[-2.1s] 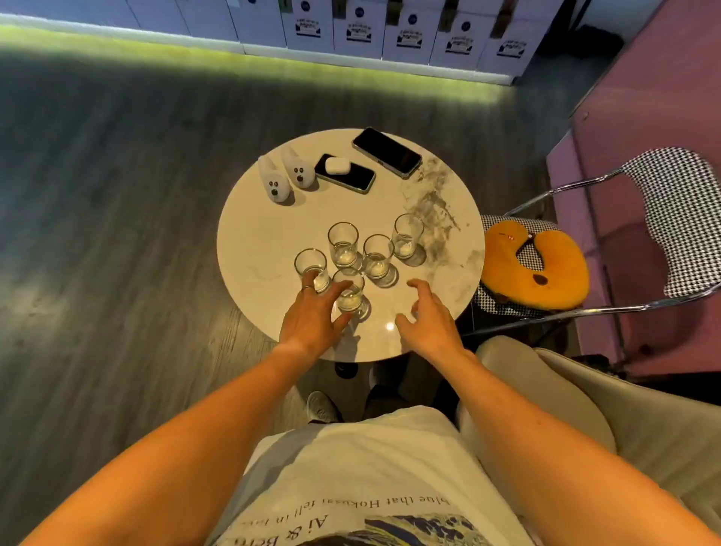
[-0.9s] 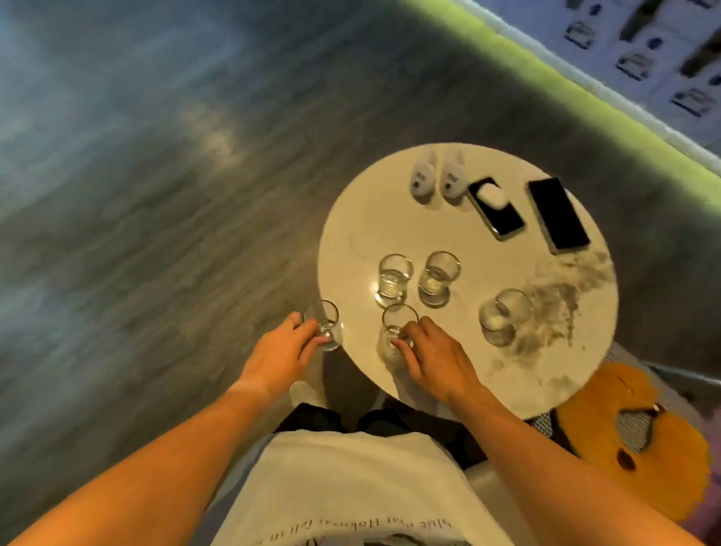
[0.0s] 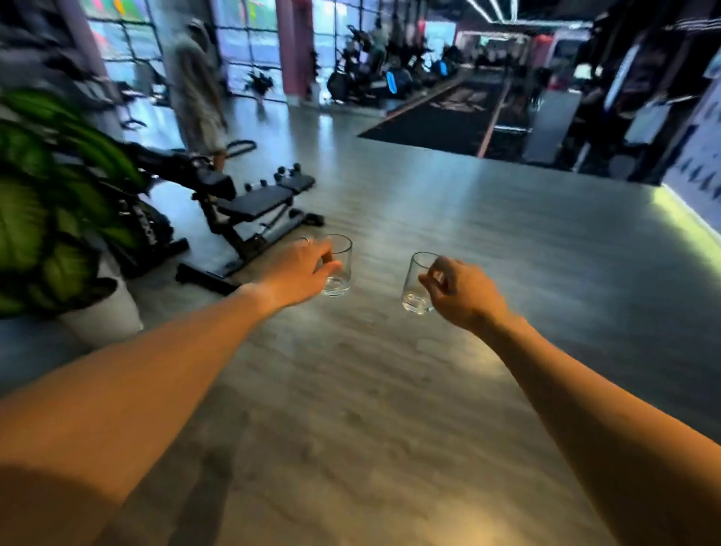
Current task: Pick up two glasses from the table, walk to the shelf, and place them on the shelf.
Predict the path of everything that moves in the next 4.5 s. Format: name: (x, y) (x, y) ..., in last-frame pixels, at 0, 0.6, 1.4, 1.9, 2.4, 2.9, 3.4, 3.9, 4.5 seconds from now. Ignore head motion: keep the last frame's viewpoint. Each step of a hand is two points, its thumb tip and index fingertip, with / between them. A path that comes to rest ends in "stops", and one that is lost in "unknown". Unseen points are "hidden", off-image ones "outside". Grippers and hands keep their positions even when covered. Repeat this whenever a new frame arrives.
clear drinking glass: (336, 266) (85, 193) outside outside outside outside hidden hidden hidden
clear drinking glass: (420, 283) (173, 180) outside outside outside outside outside hidden hidden
left hand: (332, 259)/(319, 262) (79, 188)/(66, 197) outside outside outside outside unknown
right hand: (412, 268)/(422, 271) (164, 170)/(174, 175) outside outside outside outside unknown

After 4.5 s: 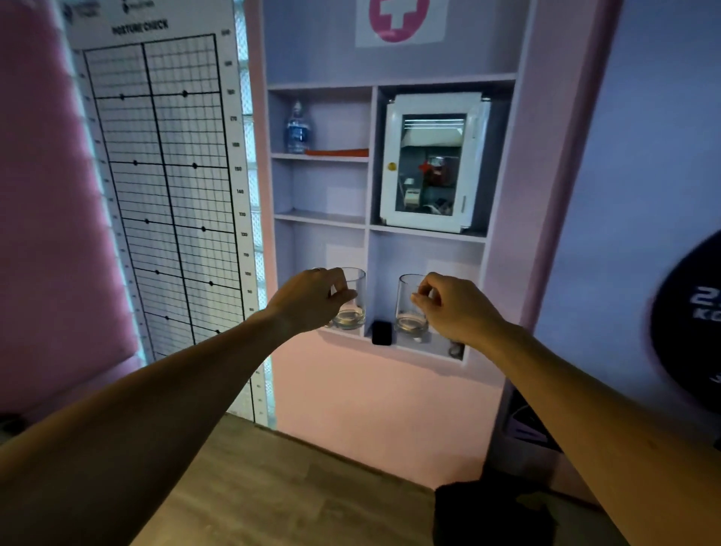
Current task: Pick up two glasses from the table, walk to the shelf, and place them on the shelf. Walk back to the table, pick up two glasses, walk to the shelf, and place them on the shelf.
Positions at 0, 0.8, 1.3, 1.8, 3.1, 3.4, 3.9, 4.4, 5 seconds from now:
clear drinking glass: (348, 298) (306, 220) (297, 202) (295, 199) (297, 199) (287, 201) hidden hidden hidden
clear drinking glass: (412, 304) (334, 219) (318, 200) (309, 199) (307, 197) (298, 202) hidden hidden hidden
left hand: (353, 291)/(340, 297) (307, 218)/(301, 221) (293, 197)/(290, 200) (293, 194)/(290, 195) (294, 199)/(290, 199) (252, 227)/(247, 228) (190, 469)/(186, 478) outside outside
right hand: (412, 295)/(420, 299) (335, 216)/(339, 218) (318, 195)/(321, 197) (309, 195)/(311, 194) (308, 203)/(305, 194) (271, 219)/(268, 216) (231, 399)/(229, 402) (216, 491)/(217, 496) outside

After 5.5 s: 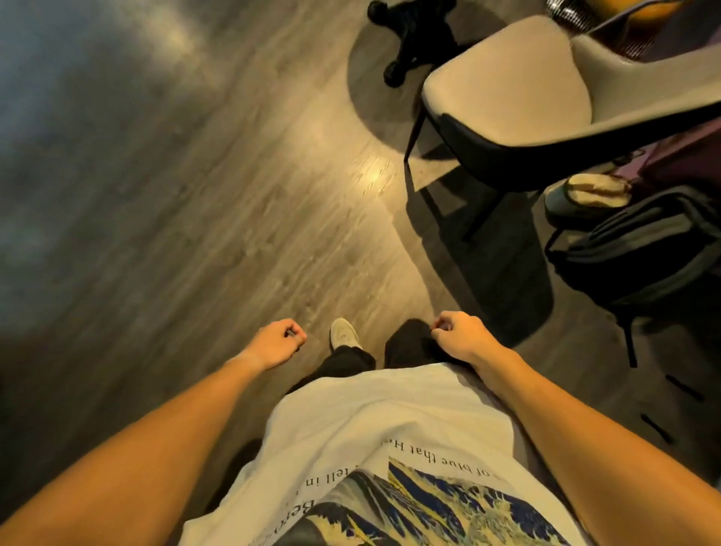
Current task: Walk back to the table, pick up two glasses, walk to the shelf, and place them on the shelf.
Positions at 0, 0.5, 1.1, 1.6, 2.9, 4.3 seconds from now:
left hand: (304, 328)/(304, 335) (346, 131)/(346, 135) outside outside outside unknown
right hand: (434, 324)/(428, 328) (436, 123)/(433, 129) outside outside outside unknown

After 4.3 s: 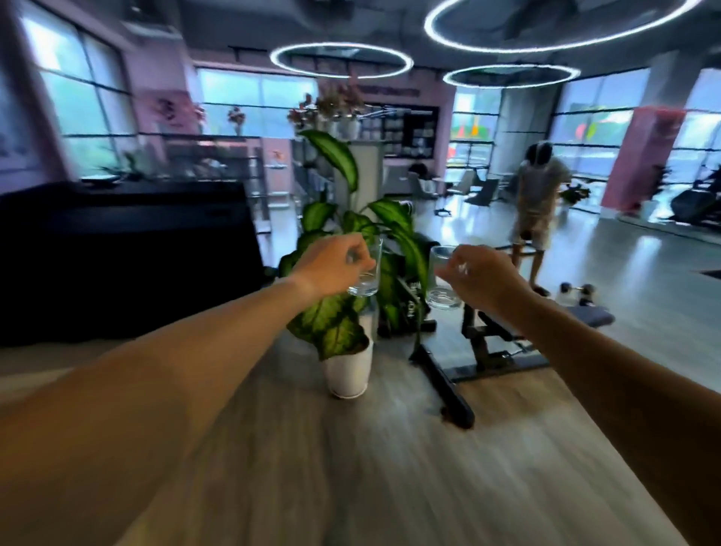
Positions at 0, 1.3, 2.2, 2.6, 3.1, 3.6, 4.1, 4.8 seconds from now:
clear drinking glass: (364, 267) (260, 188) (170, 174) (116, 171) (10, 174) outside outside outside
clear drinking glass: (444, 277) (294, 187) (199, 176) (142, 172) (38, 174) outside outside outside
left hand: (375, 263)/(365, 265) (263, 185)/(260, 187) (174, 172)/(171, 174) (120, 169)/(117, 171) (11, 172)/(7, 174) outside outside outside
right hand: (436, 270)/(447, 277) (289, 184)/(293, 186) (196, 172)/(200, 174) (141, 169)/(144, 170) (34, 169)/(38, 170) outside outside outside

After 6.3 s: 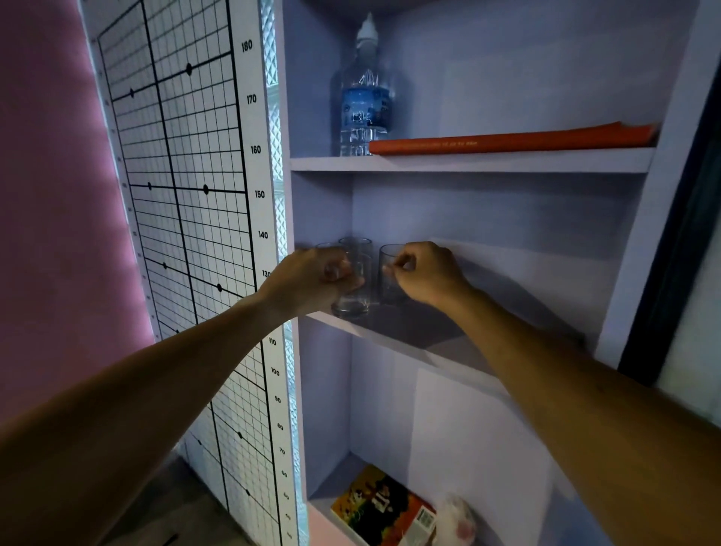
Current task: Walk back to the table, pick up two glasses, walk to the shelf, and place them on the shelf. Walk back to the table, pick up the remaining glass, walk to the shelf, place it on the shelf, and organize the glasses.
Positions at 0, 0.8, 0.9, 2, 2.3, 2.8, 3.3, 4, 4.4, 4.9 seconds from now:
clear drinking glass: (350, 287) (354, 286) (357, 284) (322, 343) hidden hidden hidden hidden hidden hidden
clear drinking glass: (393, 274) (387, 270) (389, 270) (350, 338) hidden hidden hidden hidden hidden hidden
left hand: (360, 280)/(347, 278) (362, 281)/(339, 246) (365, 280)/(342, 245) (165, 515)/(146, 514) outside unknown
right hand: (387, 268)/(394, 273) (392, 267)/(396, 241) (404, 268)/(400, 240) (215, 468)/(212, 459) outside outside outside outside outside outside

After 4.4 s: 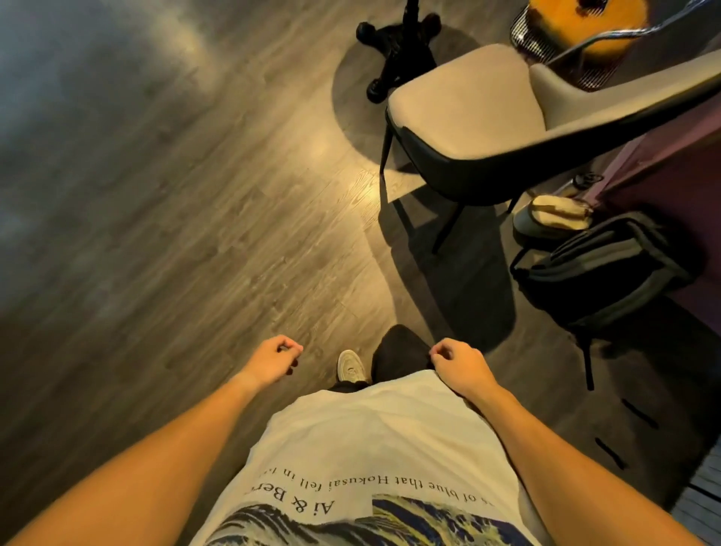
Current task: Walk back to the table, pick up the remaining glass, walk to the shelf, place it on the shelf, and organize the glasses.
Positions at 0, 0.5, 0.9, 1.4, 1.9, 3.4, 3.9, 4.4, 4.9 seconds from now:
left hand: (298, 344)/(299, 350) (301, 194)/(303, 200) (294, 73)/(296, 80) outside outside outside outside outside unknown
right hand: (433, 351)/(426, 354) (434, 192)/(431, 198) (398, 99)/(395, 102) outside outside outside outside outside unknown

